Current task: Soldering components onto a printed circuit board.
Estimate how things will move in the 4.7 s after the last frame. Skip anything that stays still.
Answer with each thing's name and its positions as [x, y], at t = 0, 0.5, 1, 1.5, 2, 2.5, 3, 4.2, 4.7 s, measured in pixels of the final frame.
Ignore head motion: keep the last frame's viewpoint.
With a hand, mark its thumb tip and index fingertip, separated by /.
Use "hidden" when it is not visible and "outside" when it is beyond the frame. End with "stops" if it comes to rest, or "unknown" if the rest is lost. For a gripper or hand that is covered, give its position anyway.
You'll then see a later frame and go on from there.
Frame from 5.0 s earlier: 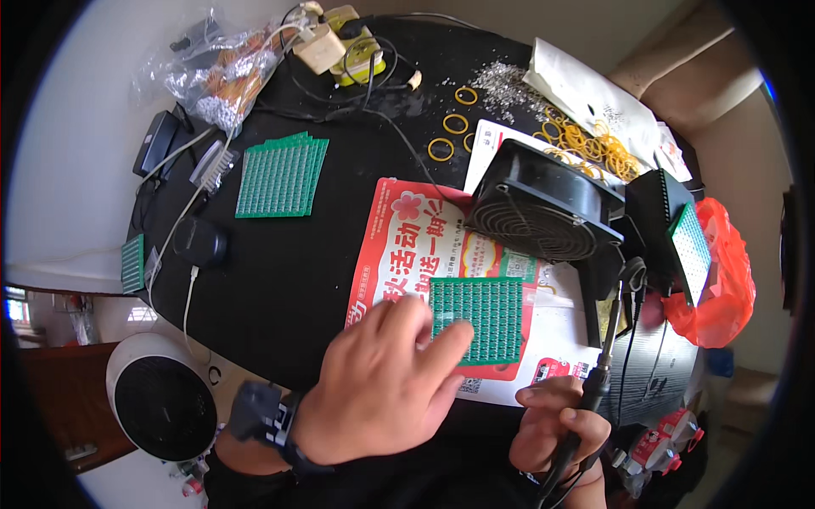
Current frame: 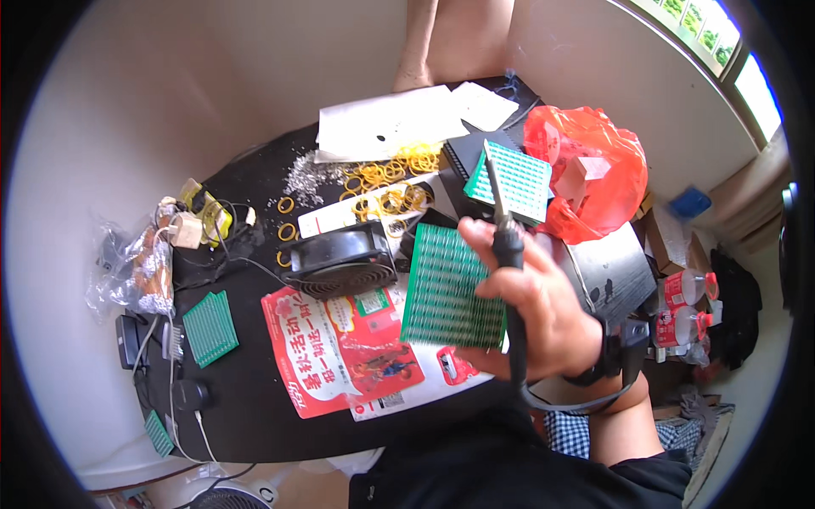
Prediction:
black-handled soldering iron: [508, 248] [425, 345] [421, 354] [441, 405] [486, 381] [446, 354] [450, 360] [441, 352] [438, 354]
thin silver solder wire: hidden hidden hidden [408, 434] [433, 433] [346, 415] [362, 386] [362, 375] [362, 373]
green circuit board panel: [453, 288] [381, 363] [380, 358] [378, 356] [378, 356] [378, 356] [369, 359] stops
right hand: [470, 344]/[485, 288] [381, 402]/[401, 359] [404, 398]/[398, 374] [421, 436]/[416, 432] [455, 420]/[458, 426] [432, 383]/[424, 373] [432, 391]/[422, 375] [442, 375]/[446, 345] [441, 375]/[442, 348]

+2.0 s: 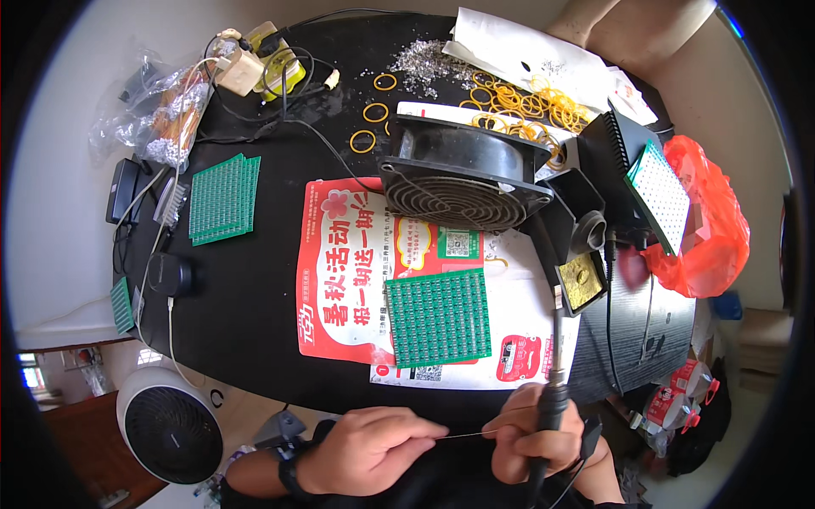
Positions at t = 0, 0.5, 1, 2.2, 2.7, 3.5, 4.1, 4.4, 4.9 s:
black-handled soldering iron: [553, 400] [519, 348] [532, 363] [519, 345] [515, 347] [513, 350] [511, 352] [511, 358] [510, 361]
thin silver solder wire: [466, 435] [365, 375] [402, 346] [406, 332] [407, 330] [413, 332] [415, 333] [418, 337] [425, 345]
left hand: [424, 439]/[428, 427] [274, 391]/[274, 380] [330, 379]/[332, 361] [326, 367]/[319, 354] [328, 364]/[326, 349] [339, 364]/[337, 350] [342, 366]/[338, 354] [345, 369]/[343, 357] [352, 377]/[352, 362]
right hand: [496, 428]/[503, 441] [482, 372]/[489, 363] [489, 388]/[495, 369] [505, 371]/[534, 342] [506, 372]/[528, 344] [511, 379]/[527, 345] [512, 382]/[526, 347] [511, 386]/[525, 351] [507, 388]/[524, 357]

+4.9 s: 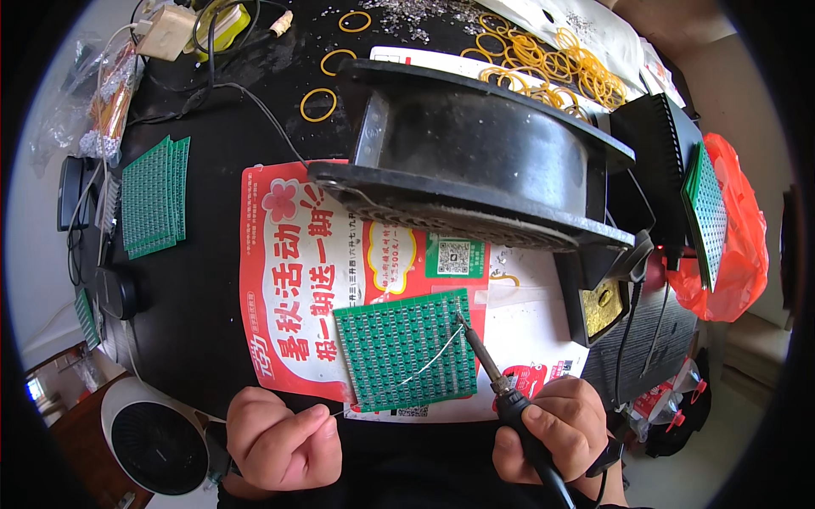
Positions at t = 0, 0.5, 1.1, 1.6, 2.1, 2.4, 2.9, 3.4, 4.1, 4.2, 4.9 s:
black-handled soldering iron: [511, 406] [509, 413] [507, 410] [508, 412] [509, 416] [507, 410] [511, 421] [510, 425] [510, 430] [508, 429] [624, 406]
thin silver solder wire: [406, 379] [405, 375] [408, 370] [411, 372] [414, 373] [414, 362] [419, 371] [421, 377] [423, 378] [421, 377] [415, 407]
left hand: [322, 419]/[319, 409] [322, 414]/[320, 404] [335, 411]/[332, 399] [338, 414]/[335, 403] [346, 414]/[342, 401] [351, 409]/[343, 395] [358, 412]/[349, 398] [356, 412]/[355, 401] [357, 410]/[362, 400] [357, 410]/[364, 400] [353, 433]/[353, 432]
right hand: [504, 430]/[530, 412] [502, 435]/[526, 418] [497, 433]/[526, 418] [498, 434]/[528, 417] [497, 438]/[527, 421] [498, 433]/[527, 416] [497, 442]/[528, 427] [497, 445]/[525, 432] [500, 450]/[526, 440] [499, 448]/[524, 441] [583, 431]/[639, 419]

